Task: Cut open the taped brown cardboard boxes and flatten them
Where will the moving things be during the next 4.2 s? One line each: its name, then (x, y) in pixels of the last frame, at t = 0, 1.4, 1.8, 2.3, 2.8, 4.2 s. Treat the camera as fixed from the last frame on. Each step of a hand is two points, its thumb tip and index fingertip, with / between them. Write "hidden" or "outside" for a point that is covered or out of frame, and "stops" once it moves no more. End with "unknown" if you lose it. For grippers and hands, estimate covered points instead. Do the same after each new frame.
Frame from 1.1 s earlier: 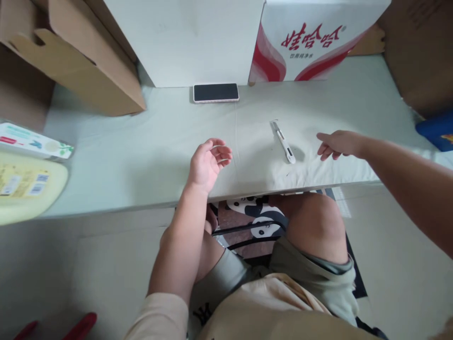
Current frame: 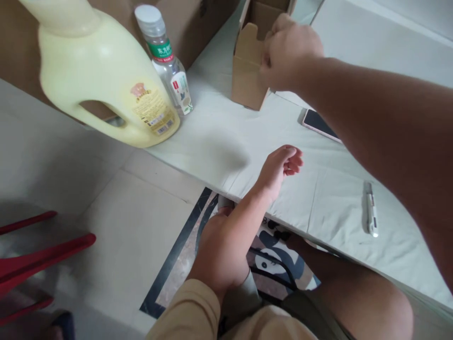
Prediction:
brown cardboard box: (253, 57) (344, 175) (343, 177) (339, 182) (307, 159) (364, 186)
left hand: (296, 149)/(299, 158) (346, 160)/(332, 141) (340, 164)/(334, 143) (328, 160)/(339, 151) (307, 140)/(298, 132) (374, 201)/(385, 186)
right hand: (261, 68)/(268, 59) (416, 222)/(420, 204) (415, 223)/outside (423, 226)/(417, 200) unknown

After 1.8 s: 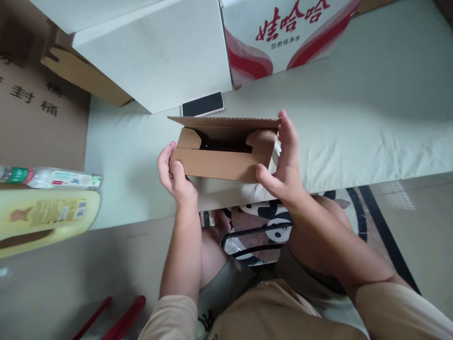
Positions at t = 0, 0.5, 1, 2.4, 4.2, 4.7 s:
brown cardboard box: (224, 151) (227, 155) (213, 145) (235, 149) (236, 153) (231, 155)
white utility knife: (277, 150) (277, 150) (277, 150) (277, 150) hidden (239, 151)
left hand: (177, 162)/(170, 146) (179, 160)/(185, 145) (155, 158)/(159, 149) (205, 178)/(215, 155) stops
right hand: (254, 167)/(274, 117) (262, 164)/(251, 144) unknown

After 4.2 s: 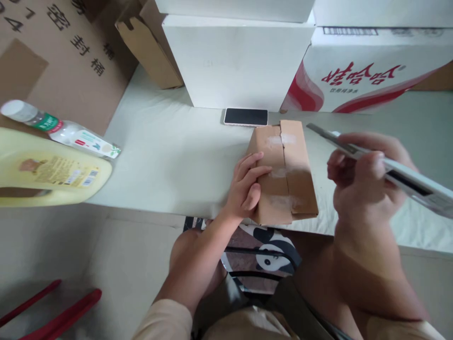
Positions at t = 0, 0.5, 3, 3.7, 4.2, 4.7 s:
white utility knife: hidden (306, 174) (343, 227) (343, 223) (342, 237) (367, 174)
left hand: (256, 186)/(271, 171) (256, 187)/(270, 172) (253, 189)/(266, 171) (254, 189)/(266, 171) (252, 188)/(265, 172) (250, 185)/(261, 172)

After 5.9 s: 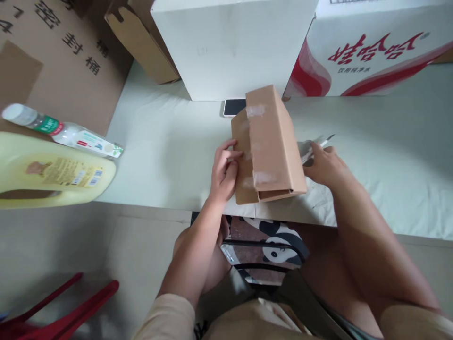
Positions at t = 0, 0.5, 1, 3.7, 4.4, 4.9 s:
brown cardboard box: (268, 146) (272, 140) (292, 146) (279, 190) (270, 174) (270, 172)
left hand: (235, 161)/(242, 156) (221, 158)/(232, 142) (247, 160)/(249, 157) (240, 160)/(241, 158) (229, 157)/(229, 152) (226, 151)/(230, 149)
right hand: (296, 166)/(307, 147) (308, 150)/(309, 149) unknown

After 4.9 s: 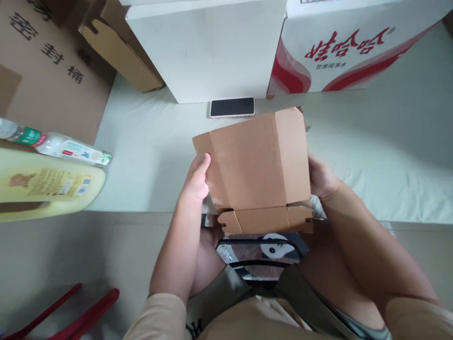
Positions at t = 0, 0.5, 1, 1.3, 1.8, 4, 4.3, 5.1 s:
brown cardboard box: (255, 170) (258, 177) (257, 182) (252, 174) (251, 176) hidden hidden hidden
brown cardboard box: (122, 51) (122, 51) (122, 51) (122, 51) (122, 51) (122, 51) (122, 51) (123, 62)
left hand: (209, 152)/(216, 150) (214, 153)/(216, 152) (215, 153)/(214, 154) (211, 152)/(208, 155) (213, 154)/(211, 156) (164, 152)/(185, 162) (148, 161)/(163, 169) (134, 160)/(147, 165)
right hand: (297, 149)/(277, 158) (294, 166)/(286, 164) (294, 166)/(294, 173) (291, 159)/(285, 163) (285, 160)/(282, 164) (330, 132)/(329, 145) (250, 127)/(254, 136) (105, 65)/(101, 53)

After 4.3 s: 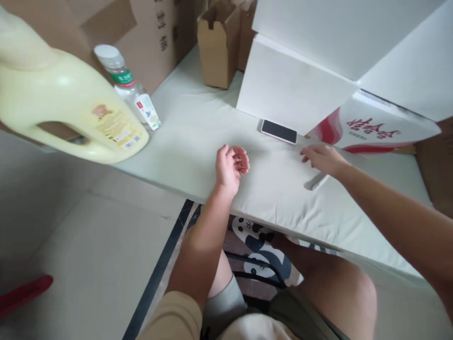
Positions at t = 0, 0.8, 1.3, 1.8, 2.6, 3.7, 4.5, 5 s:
brown cardboard box: (218, 45) (213, 58) (228, 112) (307, 176) (298, 178) (326, 154) (298, 174) (299, 176)
left hand: (226, 142)/(243, 154) (208, 137)/(220, 145) (178, 147)/(185, 144) (280, 155)/(284, 150) (278, 148)/(284, 142) unknown
right hand: (302, 151)/(301, 159) (205, 54)/(215, 47) (264, 115)/(269, 128) (336, 183)/(341, 173) (339, 193)/(327, 183) (346, 202)/(350, 175) (317, 183)/(315, 177) (321, 185)/(317, 182)

